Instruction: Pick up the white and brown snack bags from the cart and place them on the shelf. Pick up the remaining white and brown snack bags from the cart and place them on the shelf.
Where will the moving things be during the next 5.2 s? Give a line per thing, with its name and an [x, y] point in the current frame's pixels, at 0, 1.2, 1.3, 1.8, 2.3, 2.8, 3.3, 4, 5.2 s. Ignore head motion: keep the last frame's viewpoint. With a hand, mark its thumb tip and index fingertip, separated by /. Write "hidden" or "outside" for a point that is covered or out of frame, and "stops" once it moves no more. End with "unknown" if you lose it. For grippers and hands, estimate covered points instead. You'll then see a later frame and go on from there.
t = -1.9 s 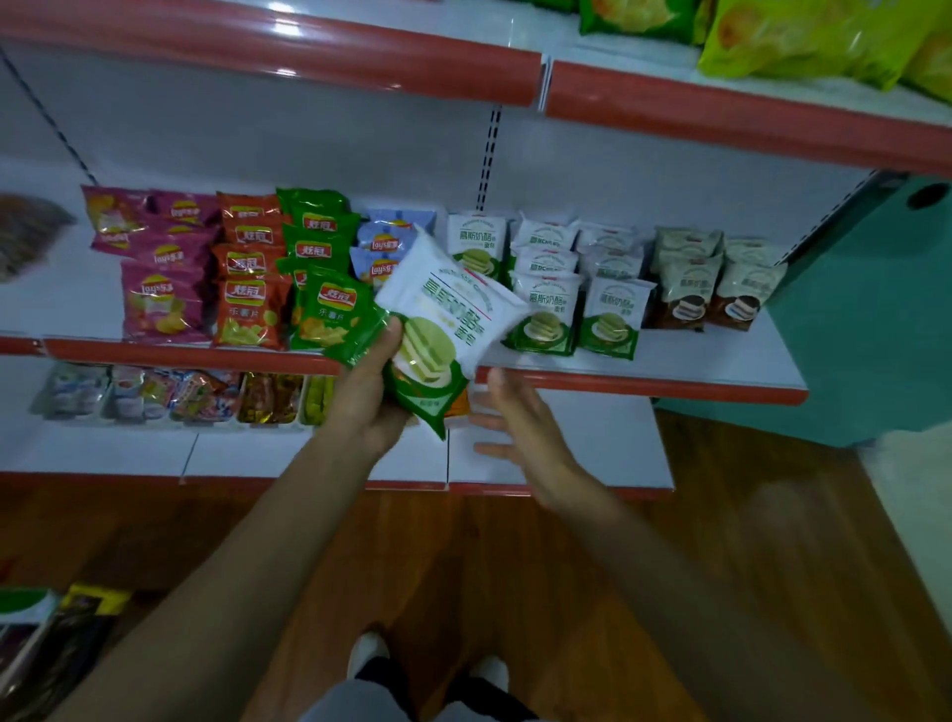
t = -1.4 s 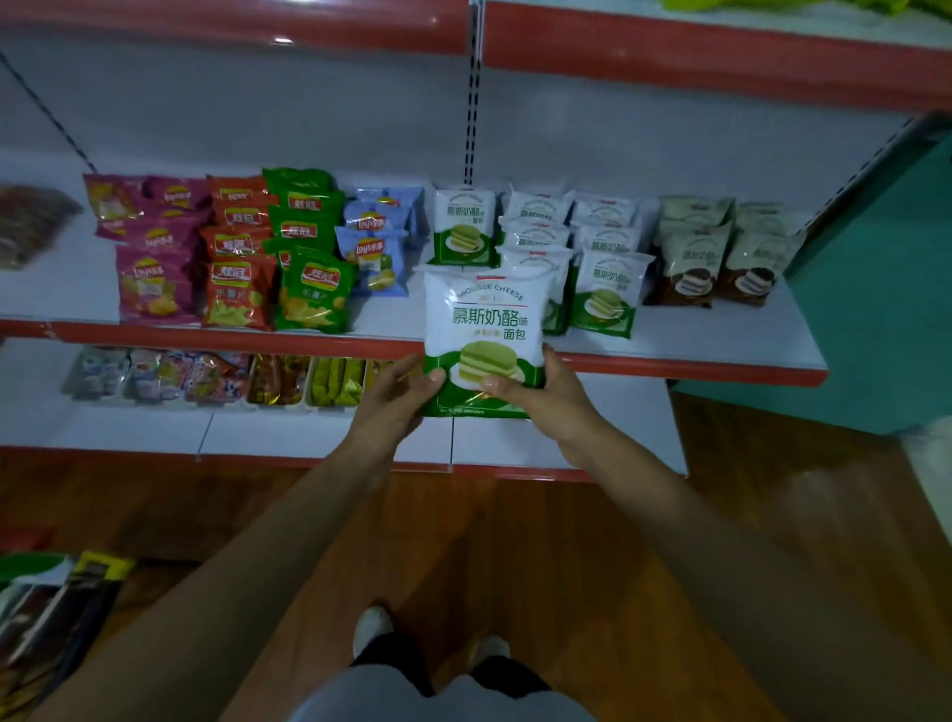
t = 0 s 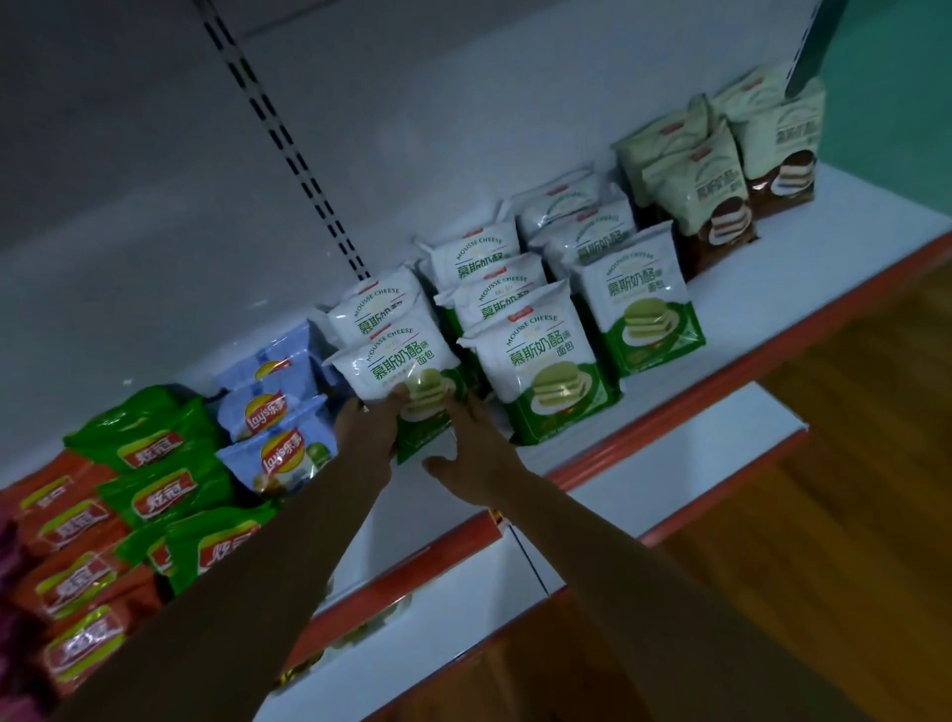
left hand: [404, 386]/[394, 385] outside outside unknown
right hand: [423, 454]/[446, 381] outside outside unknown

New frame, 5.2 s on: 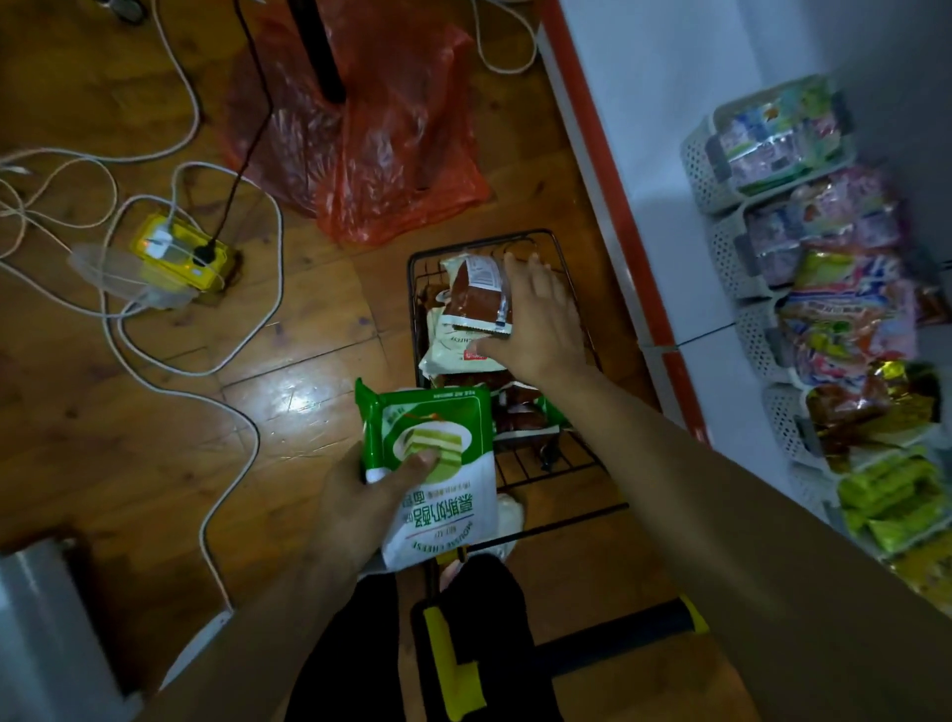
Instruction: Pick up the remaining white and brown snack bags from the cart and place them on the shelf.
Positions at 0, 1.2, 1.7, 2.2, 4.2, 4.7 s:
white and green snack bag: [431, 470] outside hidden hidden hidden hidden
white and brown snack bag: [479, 295] outside outside hidden hidden hidden
left hand: [428, 452]/[423, 445] [777, 688]/[766, 682] unknown

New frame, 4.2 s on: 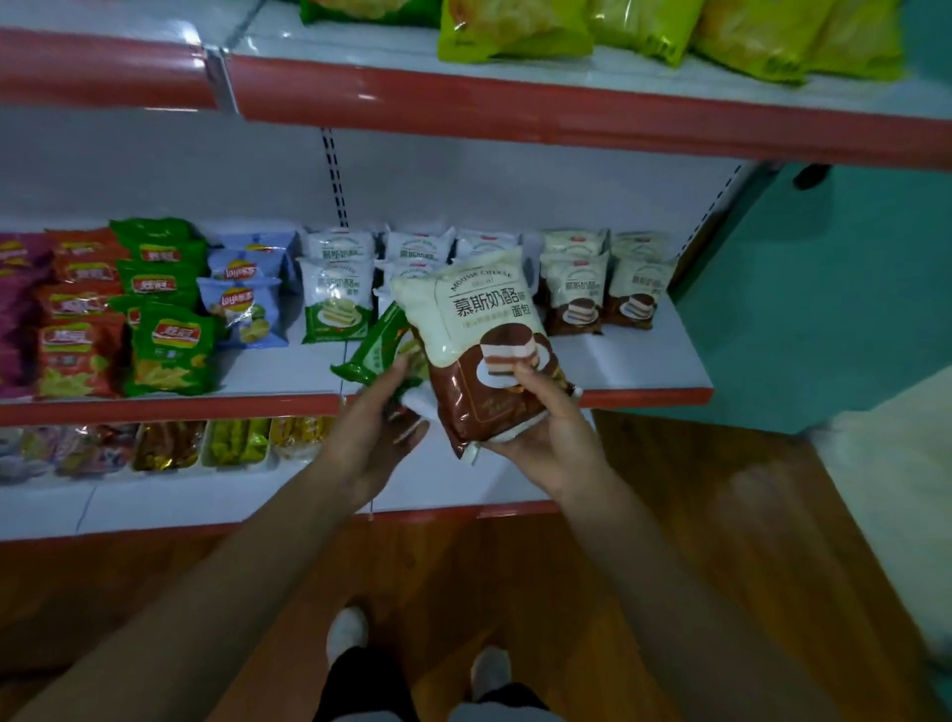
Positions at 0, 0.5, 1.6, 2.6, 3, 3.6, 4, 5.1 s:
white and green snack bag: [387, 357] [396, 388] [278, 400] [332, 333] stops
white and brown snack bag: [479, 350] [473, 324] [357, 372] [418, 350] [416, 356] [412, 366] [462, 352] [591, 353]
left hand: [406, 358]/[429, 360] [405, 335]/[423, 326] [293, 365]/[307, 360] [309, 337]/[309, 327] [314, 336]/[309, 327] [309, 299]/[346, 330] [450, 352]/[455, 340] [603, 357]/[567, 329]
right hand: [504, 371]/[489, 357] [530, 339]/[490, 317] [367, 355]/[352, 346] [398, 338]/[409, 335] unknown

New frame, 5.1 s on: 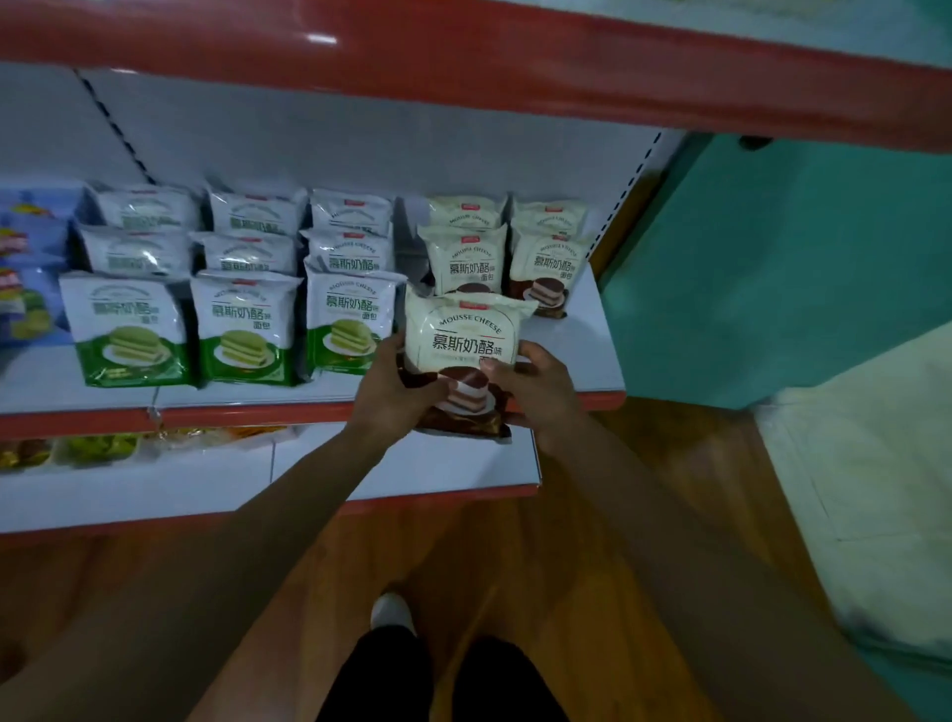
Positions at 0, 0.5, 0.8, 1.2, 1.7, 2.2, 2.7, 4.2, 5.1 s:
white and brown snack bag: [464, 362] [473, 322] [472, 320] [475, 318] stops
left hand: [454, 381]/[418, 339] [472, 344]/[448, 326] [463, 344]/[449, 321] [462, 341]/[445, 331] [385, 403]/[338, 390] outside unknown
right hand: [481, 362]/[490, 348] [497, 328]/[498, 301] [489, 328]/[486, 301] [488, 332]/[501, 304] [437, 361]/[437, 323] outside unknown

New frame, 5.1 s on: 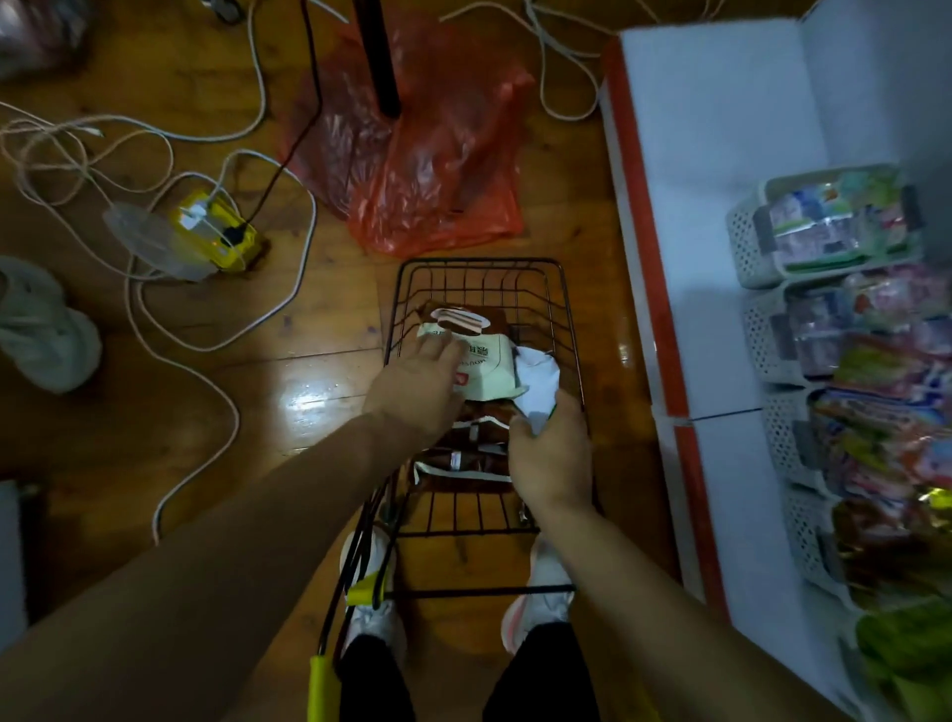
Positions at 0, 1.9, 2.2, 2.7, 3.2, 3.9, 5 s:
white and green snack bag: [535, 387] [552, 380] [816, 482] hidden hidden hidden hidden
white and brown snack bag: [473, 357] [492, 350] [523, 324] hidden hidden hidden hidden
left hand: [466, 384]/[467, 329] [499, 375]/[479, 315] [542, 364]/[491, 288] unknown
right hand: [519, 409]/[554, 378] [517, 392]/[551, 389] [723, 431]/[728, 399] unknown

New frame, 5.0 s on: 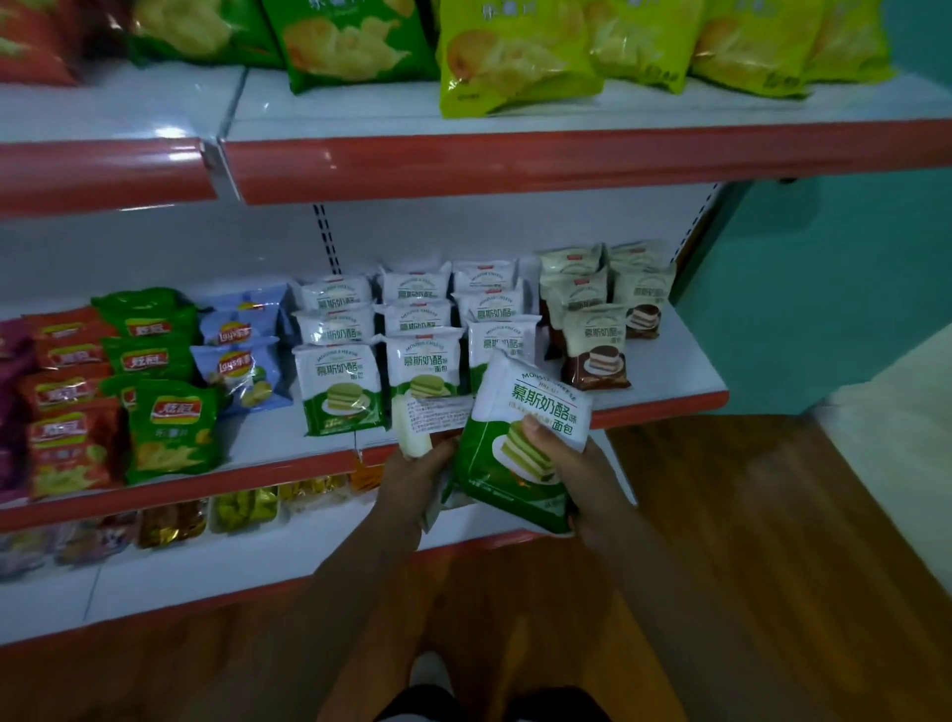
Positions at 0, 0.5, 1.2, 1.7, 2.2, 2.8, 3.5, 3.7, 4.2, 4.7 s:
white and green snack bag: [522, 441] [507, 429] [516, 404] [508, 351] [504, 376] [500, 375] [498, 367] stops
white and brown snack bag: [433, 439] [420, 446] [442, 425] [468, 468] [484, 460] [470, 466] [464, 426] [472, 385] [555, 402] [761, 464]
left hand: [456, 448]/[456, 434] [447, 452]/[435, 431] [466, 426]/[453, 413] [472, 462]/[449, 455] [487, 455]/[469, 451] [472, 465]/[464, 464] [466, 417]/[450, 413] [477, 378]/[459, 367] [530, 433]/[555, 393] [776, 484]/[734, 390]
right hand: [518, 426]/[518, 412] [507, 418]/[501, 408] [519, 394]/[514, 387] [511, 353]/[524, 333] [507, 385]/[515, 367] [501, 362]/[511, 345] [545, 397]/[569, 389] [528, 389]/[541, 381] [564, 360]/[526, 366] [730, 472]/[705, 432]

